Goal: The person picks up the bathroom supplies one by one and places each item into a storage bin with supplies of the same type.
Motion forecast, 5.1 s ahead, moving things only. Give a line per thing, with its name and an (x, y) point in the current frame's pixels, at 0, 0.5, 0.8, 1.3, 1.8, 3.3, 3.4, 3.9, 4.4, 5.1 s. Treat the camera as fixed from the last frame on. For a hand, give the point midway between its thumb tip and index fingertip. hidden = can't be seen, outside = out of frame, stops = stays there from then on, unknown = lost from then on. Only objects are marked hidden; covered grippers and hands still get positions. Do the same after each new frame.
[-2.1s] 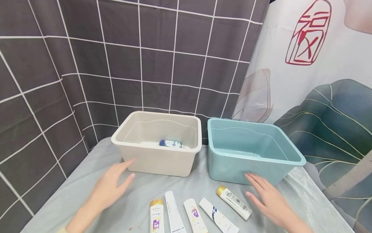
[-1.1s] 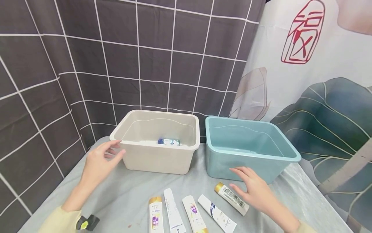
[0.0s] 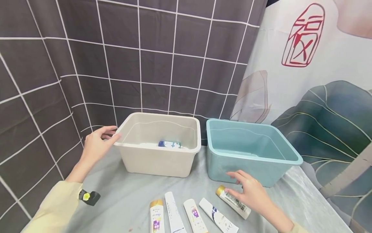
right hand: (229, 184) (228, 187) (229, 188) (229, 192) (229, 194) (232, 197) (232, 198) (232, 199) stops

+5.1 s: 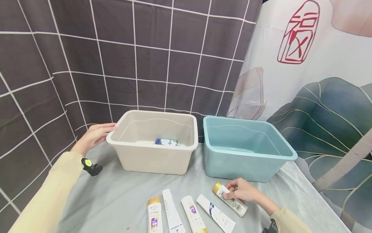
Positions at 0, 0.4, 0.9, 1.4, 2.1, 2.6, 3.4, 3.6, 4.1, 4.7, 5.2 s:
white shampoo bottle with gold cap: (230, 199) (229, 198) (227, 199) (225, 199) (218, 194) (213, 190) (205, 178) (203, 176) (199, 167) (195, 160) (190, 153)
right hand: (227, 196) (226, 195) (223, 194) (221, 194) (214, 189) (210, 186) (201, 175) (200, 172) (197, 163) (191, 156) (187, 149)

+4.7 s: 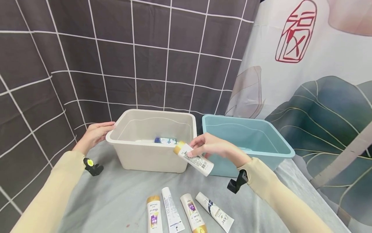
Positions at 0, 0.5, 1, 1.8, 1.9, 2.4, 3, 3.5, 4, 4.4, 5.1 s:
white shampoo bottle with gold cap: (194, 159) (189, 151) (188, 147) (183, 137) (182, 136) (178, 131) (172, 126) (171, 126) (169, 128) (167, 131) (164, 128)
right hand: (191, 154) (186, 147) (186, 144) (180, 133) (179, 131) (176, 126) (170, 124) (170, 124) (168, 126) (166, 129) (162, 126)

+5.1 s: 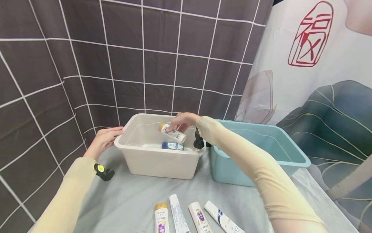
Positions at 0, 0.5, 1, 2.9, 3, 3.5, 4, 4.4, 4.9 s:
right hand: (171, 131) (169, 136) (168, 139) (169, 155) (169, 155) (171, 152) (169, 155) (168, 154) (170, 149)

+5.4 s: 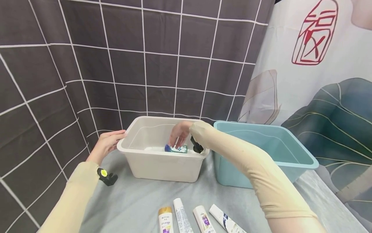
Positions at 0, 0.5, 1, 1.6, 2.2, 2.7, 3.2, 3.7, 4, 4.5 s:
right hand: (172, 146) (172, 144) (174, 142) (175, 140) (174, 139) (176, 143) (178, 149) (180, 157) (181, 159) (184, 165)

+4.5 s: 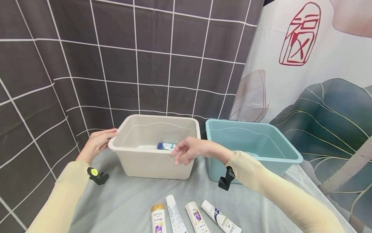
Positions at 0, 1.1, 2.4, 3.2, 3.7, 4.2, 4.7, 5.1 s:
right hand: (177, 162) (187, 179) (196, 198) (199, 216) (200, 217) (199, 215) (196, 219) (195, 223)

